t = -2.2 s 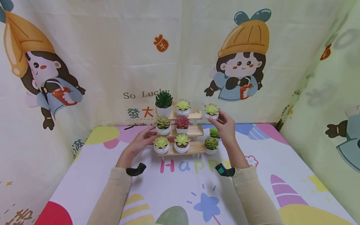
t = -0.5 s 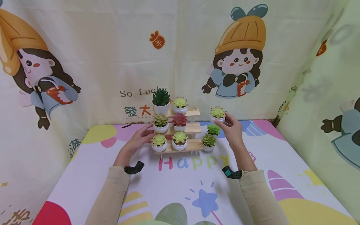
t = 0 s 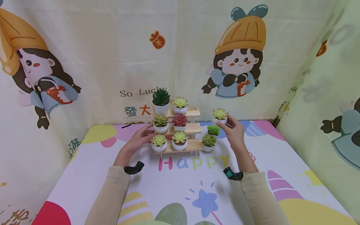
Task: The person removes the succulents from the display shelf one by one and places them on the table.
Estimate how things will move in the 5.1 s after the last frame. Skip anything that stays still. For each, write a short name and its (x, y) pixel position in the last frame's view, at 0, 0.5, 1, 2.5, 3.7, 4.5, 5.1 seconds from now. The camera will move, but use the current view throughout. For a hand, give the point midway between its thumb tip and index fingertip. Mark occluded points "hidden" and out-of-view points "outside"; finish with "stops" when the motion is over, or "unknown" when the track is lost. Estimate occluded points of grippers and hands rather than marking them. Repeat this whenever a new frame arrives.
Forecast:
pale green red-tipped succulent in round white pot: (220, 117) (223, 119) (225, 121) (229, 126) (228, 131) stops
right hand: (223, 118) (225, 120) (228, 122) (232, 127) (231, 133) stops

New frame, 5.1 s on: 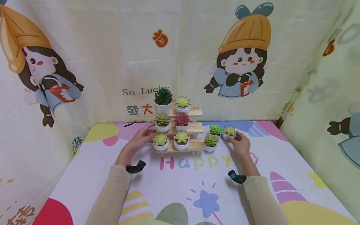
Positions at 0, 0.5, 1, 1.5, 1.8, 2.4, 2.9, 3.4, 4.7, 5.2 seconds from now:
right hand: (233, 134) (232, 134) (233, 134) (234, 134) (235, 135) (236, 134) (236, 132) (232, 131) (214, 135) (208, 138)

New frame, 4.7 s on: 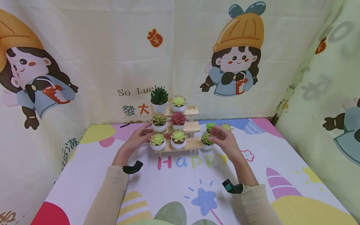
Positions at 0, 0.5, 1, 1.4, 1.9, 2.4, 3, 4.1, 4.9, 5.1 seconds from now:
right hand: (210, 134) (205, 136) (199, 138) (194, 139) (188, 140) (184, 141) (182, 140) (179, 141) (181, 140) (182, 140)

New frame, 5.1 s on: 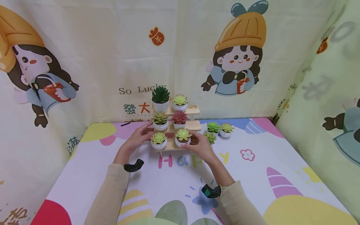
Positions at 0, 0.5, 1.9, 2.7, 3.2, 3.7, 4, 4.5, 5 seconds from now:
light green succulent in round white pot: (183, 137) (186, 137) (198, 134) (206, 133) (211, 132) (214, 133) (216, 133) (218, 132) (221, 132)
right hand: (183, 139) (187, 138) (200, 136) (207, 134) (212, 134) (216, 134) (217, 134) (219, 133) (221, 133)

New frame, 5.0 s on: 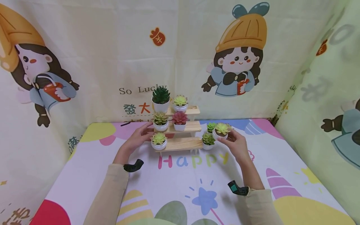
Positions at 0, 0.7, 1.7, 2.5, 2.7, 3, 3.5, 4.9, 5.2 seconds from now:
light green succulent in round white pot: (221, 133) (224, 133) (224, 139) (223, 141) stops
right hand: (221, 134) (226, 136) (226, 140) (224, 142) (225, 143) (225, 142) (230, 139) (224, 134) (220, 134)

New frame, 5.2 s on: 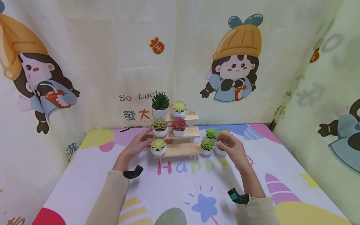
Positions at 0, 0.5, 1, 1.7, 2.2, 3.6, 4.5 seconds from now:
right hand: (219, 139) (208, 136) (199, 133) (189, 131) (187, 129) (182, 128) (180, 126)

